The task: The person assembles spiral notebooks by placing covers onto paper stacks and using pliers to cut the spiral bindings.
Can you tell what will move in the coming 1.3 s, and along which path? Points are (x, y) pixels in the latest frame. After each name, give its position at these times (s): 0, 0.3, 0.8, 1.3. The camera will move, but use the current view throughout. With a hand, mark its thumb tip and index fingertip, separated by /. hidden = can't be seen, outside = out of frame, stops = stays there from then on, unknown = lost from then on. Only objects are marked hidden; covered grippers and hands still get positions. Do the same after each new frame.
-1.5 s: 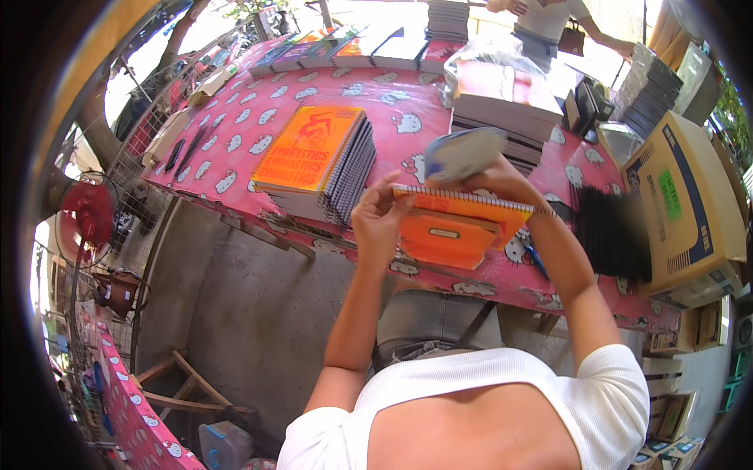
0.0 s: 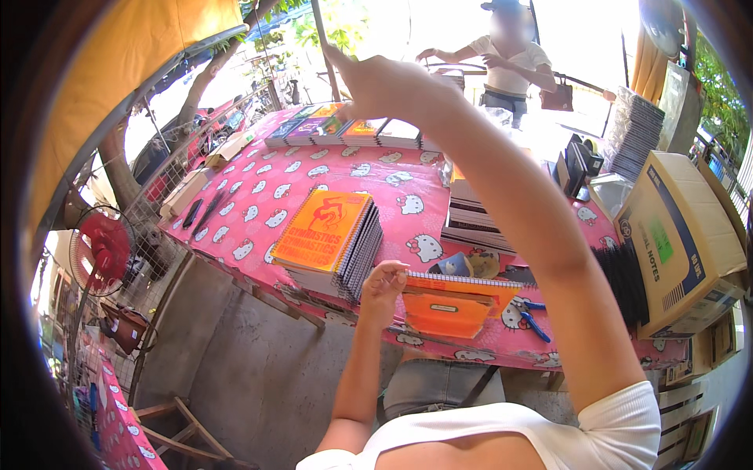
orange spiral notebook: (459, 293) (458, 291) (417, 263) (432, 279)
blue-handled pliers: (528, 315) (528, 315) (525, 314) (494, 327)
left hand: (404, 276)/(403, 267) (410, 275)/(404, 269) (452, 311)/(437, 312) (461, 317)/(454, 314)
right hand: (346, 110)/(337, 51) (424, 193)/(429, 127) (521, 324)/(529, 297) (486, 345)/(495, 315)

